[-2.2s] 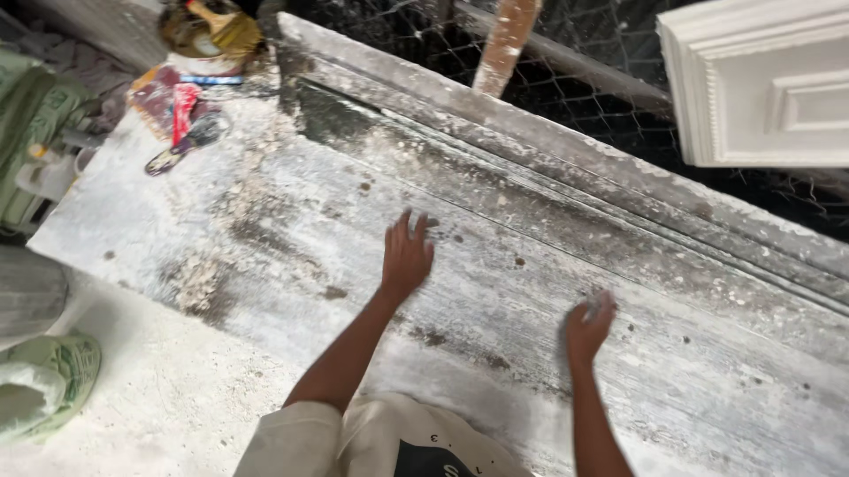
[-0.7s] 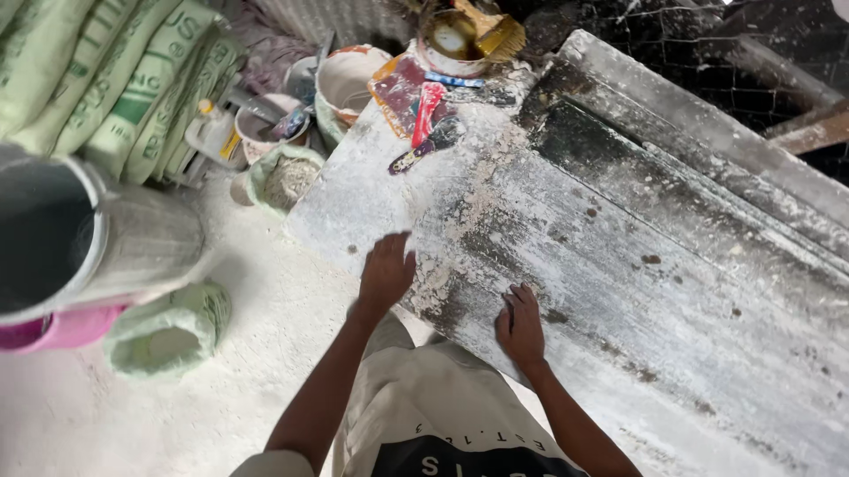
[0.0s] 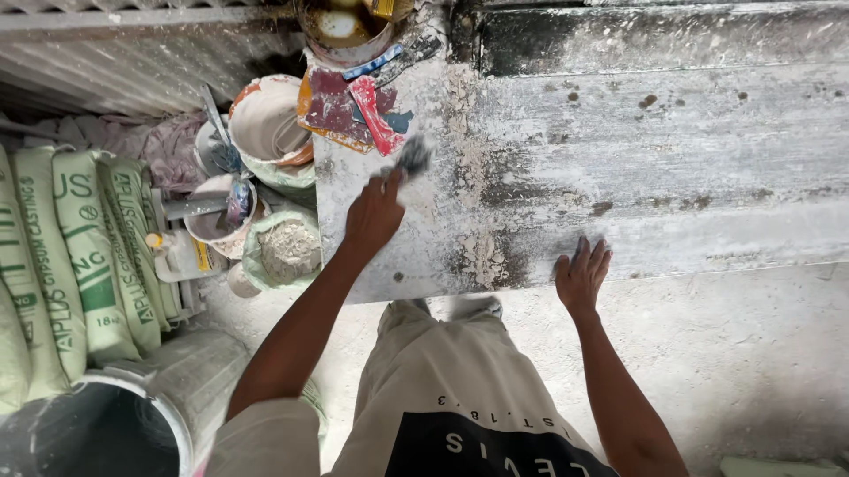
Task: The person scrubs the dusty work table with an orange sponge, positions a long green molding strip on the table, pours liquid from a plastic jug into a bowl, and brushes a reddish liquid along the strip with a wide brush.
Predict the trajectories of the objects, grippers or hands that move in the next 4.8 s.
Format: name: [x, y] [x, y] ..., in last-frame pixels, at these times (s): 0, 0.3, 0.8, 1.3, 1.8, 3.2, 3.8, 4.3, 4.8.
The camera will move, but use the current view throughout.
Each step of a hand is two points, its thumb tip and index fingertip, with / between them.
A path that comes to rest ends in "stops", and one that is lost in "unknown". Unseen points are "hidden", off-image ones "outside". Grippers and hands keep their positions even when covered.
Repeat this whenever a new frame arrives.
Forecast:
purple-handled putty knife: [406, 166] [349, 235] [355, 232] [369, 223] [398, 203] [412, 257] [451, 256] [430, 278] [424, 294]
left hand: [394, 203]/[394, 169] [319, 261]/[342, 239] [316, 258]/[347, 238] [327, 253]/[357, 231] [363, 229]/[386, 213] [387, 281]/[405, 268] [423, 275]/[440, 263] [398, 298]/[421, 286] [385, 315]/[414, 305]

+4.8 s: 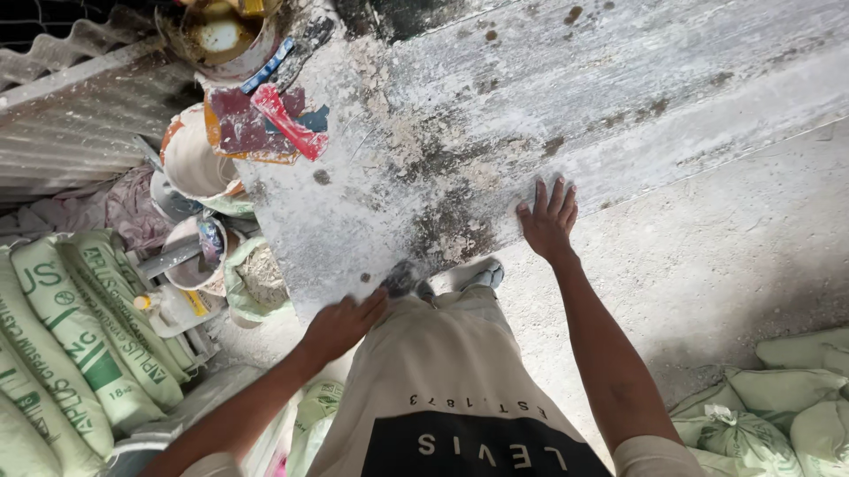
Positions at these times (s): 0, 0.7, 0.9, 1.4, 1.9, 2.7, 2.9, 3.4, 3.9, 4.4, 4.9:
purple-handled putty knife: [394, 284] [407, 257] [477, 197] [325, 214] [370, 179] [381, 130] [378, 124] [390, 114] [291, 94] stops
flat orange scraper: [223, 130] [223, 130] [223, 130] [223, 130] [223, 130] [223, 130] [223, 130] [223, 130] [209, 126] [231, 128] [254, 136]
left hand: [366, 313]/[391, 295] [374, 287]/[397, 267] [464, 224]/[471, 203] [285, 251]/[319, 225] [326, 216]/[360, 195] [360, 161]/[379, 147] [348, 165]/[370, 141] [376, 140]/[372, 122] [240, 120]/[227, 116] [197, 114]/[205, 126] [228, 107]/[205, 102]
right hand: [515, 200]/[539, 171] [515, 198]/[540, 168] [516, 196]/[541, 166] [519, 171]/[538, 146] [523, 177]/[542, 152] [521, 177]/[541, 154] [522, 177]/[542, 153] [525, 177]/[544, 153] [530, 168]/[549, 143] [520, 155]/[536, 132] [485, 187]/[487, 170]

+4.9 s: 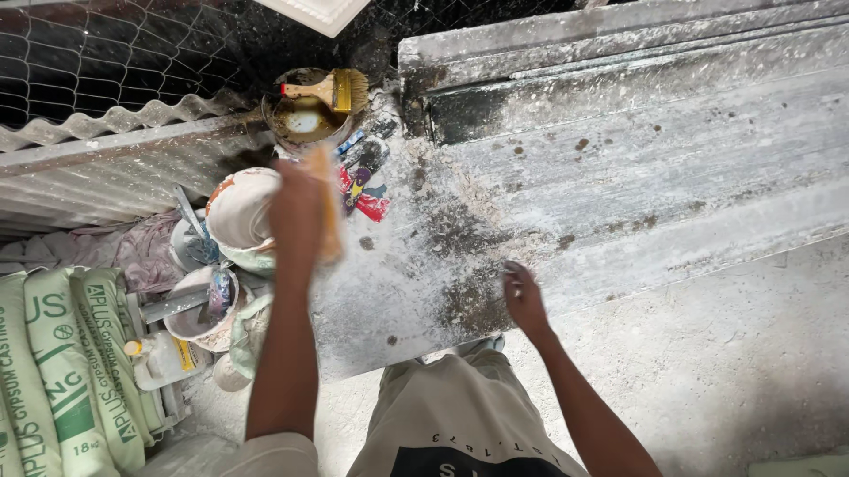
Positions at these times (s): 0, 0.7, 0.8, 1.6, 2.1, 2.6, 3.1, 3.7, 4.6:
flat orange scraper: [322, 205] [389, 154] [402, 160] [466, 188] [546, 210] [441, 299] [584, 281] [672, 268] [632, 288]
left hand: [305, 180]/[285, 174] [386, 181]/[380, 178] [400, 188]/[395, 185] [460, 206]/[458, 203] [547, 244]/[537, 236] [438, 302]/[435, 312] [561, 280]/[573, 279] [646, 255]/[645, 256] [626, 310]/[635, 299]
right hand: [503, 272]/[505, 258] [553, 229]/[550, 213] [566, 228]/[563, 212] [580, 240]/[578, 221] [590, 235]/[586, 216] [642, 287]/[662, 283] [677, 343]/[657, 333] [704, 310]/[680, 303] [733, 287]/[721, 280]

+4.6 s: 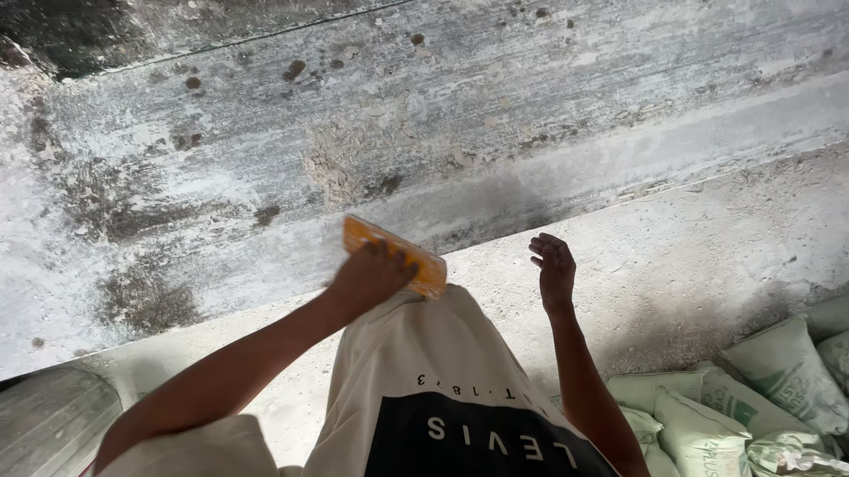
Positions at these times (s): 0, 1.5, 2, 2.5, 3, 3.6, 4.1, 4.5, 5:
flat orange scraper: [395, 256] [222, 117] [360, 78] outside [425, 171] [412, 159] [644, 129] [564, 197] [577, 188]
left hand: [396, 278]/[412, 264] [228, 98]/[218, 84] [369, 87]/[349, 19] [617, 11]/outside [425, 166]/[405, 151] [420, 191]/[409, 158] [642, 156]/[641, 119] [573, 214]/[583, 206] [566, 205]/[577, 196]
right hand: [547, 244]/[539, 234] [522, 166]/[538, 143] [597, 159]/[614, 138] [652, 106]/[666, 78] [647, 107]/[655, 75] [739, 132]/[784, 110] [708, 180]/[670, 180] [732, 215]/[700, 207] [762, 200]/[743, 193]

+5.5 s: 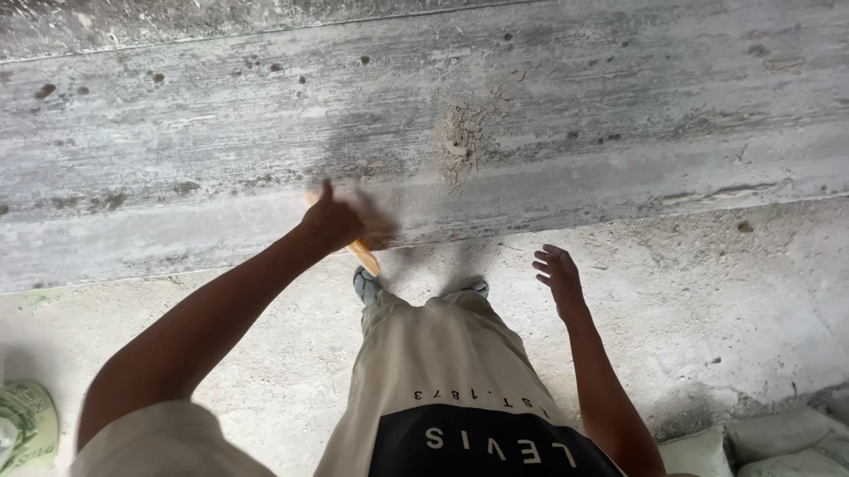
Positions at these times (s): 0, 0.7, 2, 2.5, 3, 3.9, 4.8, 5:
flat orange scraper: [352, 238] [337, 163] [549, 111] [349, 95] [468, 35] [484, 140] [656, 137] [632, 174]
left hand: [363, 237]/[367, 228] [344, 175]/[332, 166] [551, 81]/[533, 71] [375, 69]/[344, 61] [506, 48]/[474, 49] [484, 122]/[480, 121] [668, 125]/[659, 109] [613, 179]/[608, 178]
right hand: [549, 250]/[542, 243] [595, 251]/[588, 243] [583, 170]/[601, 145] [605, 167]/[626, 144] [682, 149]/[706, 124] [665, 145]/[679, 114] [719, 176]/[730, 156] [750, 234]/[755, 221]

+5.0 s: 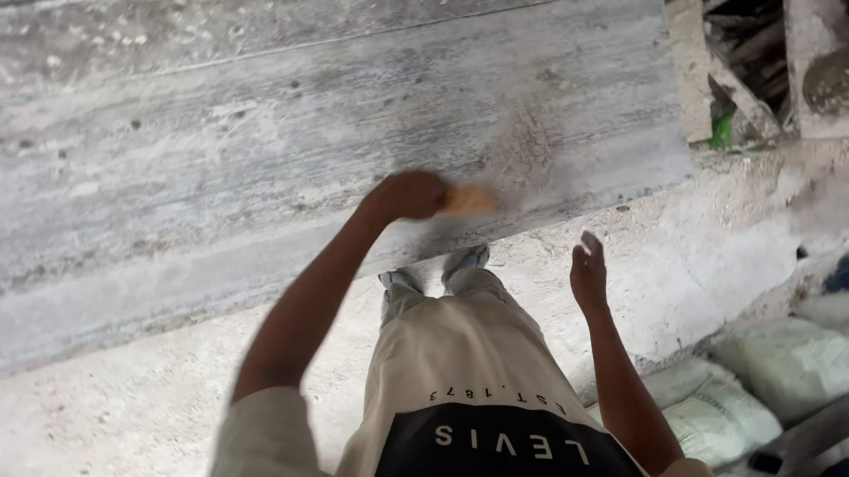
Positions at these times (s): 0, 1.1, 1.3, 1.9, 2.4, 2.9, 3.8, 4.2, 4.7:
flat orange scraper: [458, 200] [450, 240] [428, 256] [433, 256] [431, 255] [437, 245] [634, 180] [509, 153] [550, 126]
left hand: [439, 208]/[438, 206] [440, 255]/[456, 250] [422, 273]/[440, 265] [440, 271]/[454, 263] [441, 266]/[447, 258] [442, 255]/[451, 251] [645, 193]/[648, 186] [513, 151]/[506, 151] [547, 117]/[527, 103]
right hand: [575, 241]/[581, 226] [637, 233]/[628, 227] [663, 212]/[663, 201] [647, 184]/[654, 174] [644, 184]/[652, 178] [645, 180]/[656, 175] [669, 177]/[657, 177] [681, 160]/[677, 150] [657, 137]/[665, 126]

